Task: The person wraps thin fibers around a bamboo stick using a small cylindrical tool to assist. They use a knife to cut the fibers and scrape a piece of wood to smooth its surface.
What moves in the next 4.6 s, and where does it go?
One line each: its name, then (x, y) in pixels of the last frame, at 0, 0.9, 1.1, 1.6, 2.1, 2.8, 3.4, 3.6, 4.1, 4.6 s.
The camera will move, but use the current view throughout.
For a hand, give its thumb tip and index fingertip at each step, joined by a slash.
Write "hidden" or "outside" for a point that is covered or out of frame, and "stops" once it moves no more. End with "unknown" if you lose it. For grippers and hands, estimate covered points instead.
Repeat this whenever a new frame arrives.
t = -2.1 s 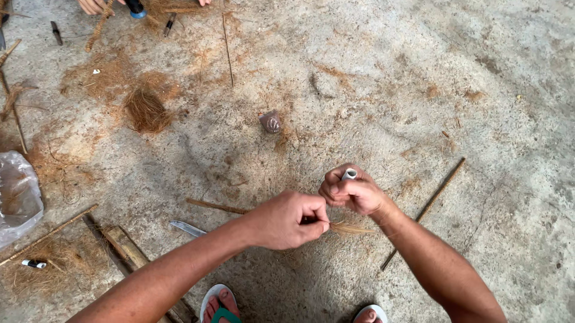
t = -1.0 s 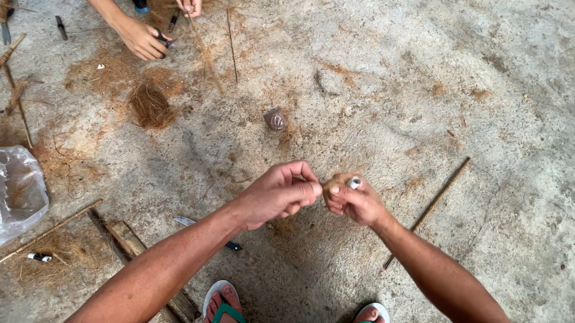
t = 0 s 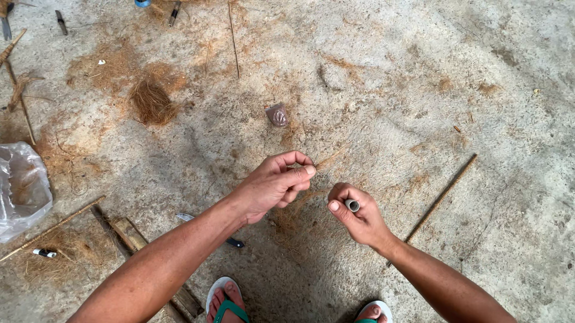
thin bamboo stick wrapped in brown fibers: (286, 187) (284, 205) (284, 207) (295, 208) (297, 210) (296, 200) (290, 196) (290, 195) (291, 197) (290, 209)
small white tube spool with black thread: (350, 205) (347, 228) (342, 235) (368, 193) (367, 190) (372, 179) (356, 222) (359, 216) (358, 220) (364, 193)
left hand: (311, 171)/(313, 174) (314, 170)/(316, 181) (316, 169)/(318, 182) (322, 176)/(326, 191) (323, 185)/(329, 201) (325, 177)/(327, 175) (319, 169)/(322, 171) (316, 167)/(320, 170) (318, 170)/(321, 181) (322, 181)/(326, 195)
right hand: (330, 205)/(338, 212) (325, 209)/(340, 219) (326, 211)/(341, 224) (346, 193)/(354, 177) (336, 195)/(335, 187) (350, 176)/(356, 167) (329, 206)/(345, 219) (334, 203)/(345, 216) (333, 208)/(351, 219) (349, 194)/(356, 203)

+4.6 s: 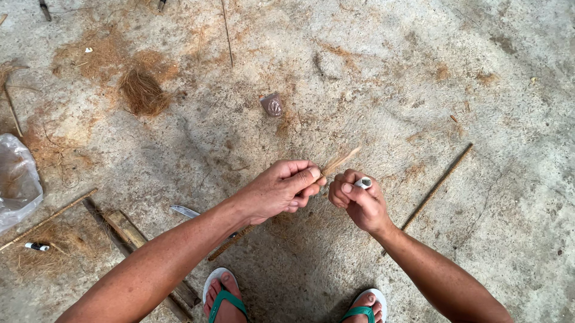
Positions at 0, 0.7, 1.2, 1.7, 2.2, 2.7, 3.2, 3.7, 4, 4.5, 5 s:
thin bamboo stick wrapped in brown fibers: (286, 202) (285, 187) (288, 196) (288, 189) (288, 198) (288, 198) (293, 196) (291, 194) (292, 195) (293, 194) (288, 194)
small white tube spool with black thread: (360, 184) (354, 213) (354, 198) (349, 207) (347, 203) (343, 212) (348, 205) (345, 210) (345, 204) (340, 210) (340, 208)
left hand: (318, 173)/(322, 187) (311, 170)/(318, 174) (319, 175)/(317, 174) (315, 170)/(321, 174) (319, 176)/(323, 176) (319, 174)/(326, 178) (324, 182)/(327, 180) (322, 179)/(327, 180) (324, 178)/(329, 180) (324, 179)/(328, 181) (319, 170)/(325, 173)
right hand: (345, 186)/(353, 195) (332, 205)/(345, 214) (335, 192)/(342, 201) (328, 199)/(338, 207) (327, 197)/(337, 204) (322, 205)/(335, 210) (327, 198)/(338, 202) (324, 205)/(335, 205) (326, 199)/(336, 201) (321, 206)/(332, 205) (323, 203)/(332, 202)

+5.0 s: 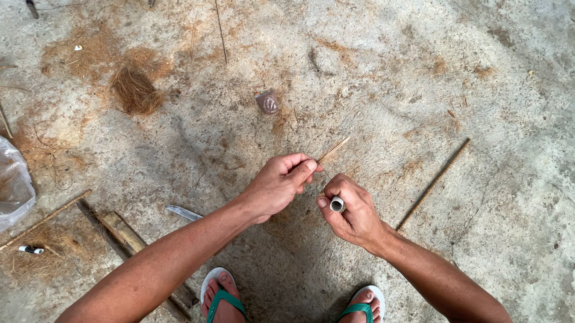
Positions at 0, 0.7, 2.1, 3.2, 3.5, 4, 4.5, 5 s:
thin bamboo stick wrapped in brown fibers: (284, 191) (286, 191) (289, 162) (274, 181) (269, 177) (283, 176) (287, 178) (294, 179)
small white tube spool with black thread: (337, 205) (336, 202) (331, 200) (333, 146) (349, 151) (348, 167) (349, 164) (341, 169)
left hand: (315, 166)/(321, 169) (316, 171)/(320, 171) (321, 151)/(306, 146) (335, 225)/(314, 191) (334, 206)/(311, 176) (332, 184)/(316, 163) (329, 180)/(323, 159) (329, 175)/(331, 157)
right hand: (320, 199)/(328, 198) (320, 198)/(328, 198) (322, 201)/(326, 202) (334, 149)/(322, 149) (345, 156)/(334, 153) (347, 179)/(344, 161) (350, 175)/(357, 150) (343, 180)/(346, 161)

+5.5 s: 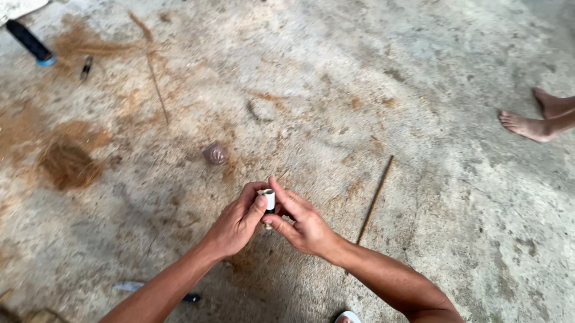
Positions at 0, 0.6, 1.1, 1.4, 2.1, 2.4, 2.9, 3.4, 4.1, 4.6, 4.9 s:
small white tube spool with black thread: (269, 207) (270, 208) (291, 216) (304, 219) (303, 196) (290, 187) (274, 207) (272, 209) (301, 226) (316, 240) (304, 211)
left hand: (262, 198)/(270, 187) (248, 184)/(262, 172) (254, 187)/(277, 178) (254, 184)/(275, 183) (262, 192)/(273, 180) (267, 198)/(277, 184) (269, 201)/(276, 181) (261, 197)/(273, 180) (254, 188)/(267, 174) (254, 190)/(270, 179) (243, 184)/(255, 170)
right hand: (263, 225)/(267, 183) (271, 219)/(266, 194) (274, 210)/(282, 205) (279, 205)/(290, 206) (316, 195)/(306, 184) (301, 194)/(300, 178) (278, 209)/(275, 181) (271, 229)/(279, 182) (276, 229)/(291, 225) (289, 226)/(302, 235) (285, 204)/(283, 189)

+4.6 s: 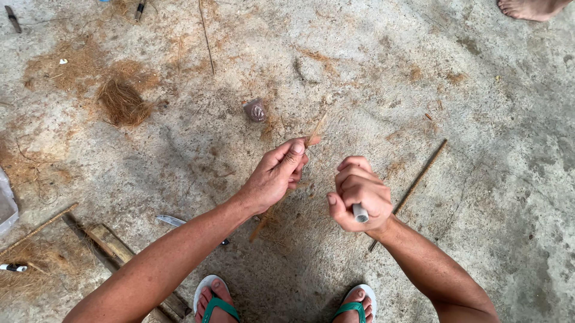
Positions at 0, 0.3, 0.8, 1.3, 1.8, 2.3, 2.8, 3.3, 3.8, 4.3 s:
thin bamboo stick wrapped in brown fibers: (287, 177) (275, 168) (270, 178) (268, 174) (264, 175) (212, 167) (178, 202) (166, 201) (170, 198) (183, 189)
small white tube spool with black thread: (359, 212) (348, 179) (322, 202) (328, 204) (324, 212) (304, 159) (234, 181) (229, 165) stops
knife with black handle: (192, 228) (192, 228) (192, 228) (192, 228) (192, 228) (192, 228) (192, 228) (184, 217) (224, 201) (207, 172)
left hand: (299, 149)/(317, 140) (288, 141)/(301, 128) (296, 146)/(304, 150) (295, 149)/(302, 154) (290, 148)/(296, 155) (231, 149)/(237, 152) (189, 179)/(189, 177) (181, 178)/(183, 176) (181, 176)/(182, 172) (197, 169)/(191, 168)
right hand: (332, 192)/(344, 204) (329, 168)/(329, 152) (303, 189)/(318, 206) (313, 189)/(322, 209) (310, 197)/(319, 215) (307, 155)/(302, 145) (231, 180)/(240, 182) (196, 230)/(192, 216) (230, 206)/(230, 202) (212, 181)/(212, 160)

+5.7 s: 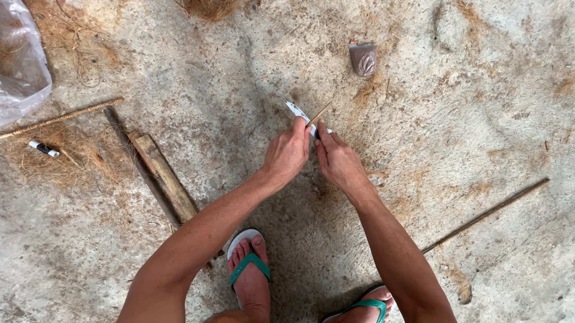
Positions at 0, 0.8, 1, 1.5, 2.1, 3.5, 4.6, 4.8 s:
thin bamboo stick wrapped in brown fibers: (287, 150) (232, 117) (230, 141) (269, 161) (285, 160) (319, 157) (524, 225) (517, 227)
knife with black handle: (312, 128) (296, 172) (265, 183) (271, 175) stops
left hand: (308, 129)/(303, 130) (250, 94)/(248, 99) (249, 102)/(249, 107) (287, 154)/(297, 128) (299, 158)/(304, 137) (312, 160)/(315, 155) (357, 184)/(367, 170) (353, 183)/(361, 168)
right hand: (318, 142)/(321, 123) (301, 186)/(299, 168) (267, 196)/(270, 176) (296, 149)/(299, 133) (309, 142)/(312, 133) (329, 167)/(328, 153) (480, 243)/(484, 243) (474, 241)/(478, 241)

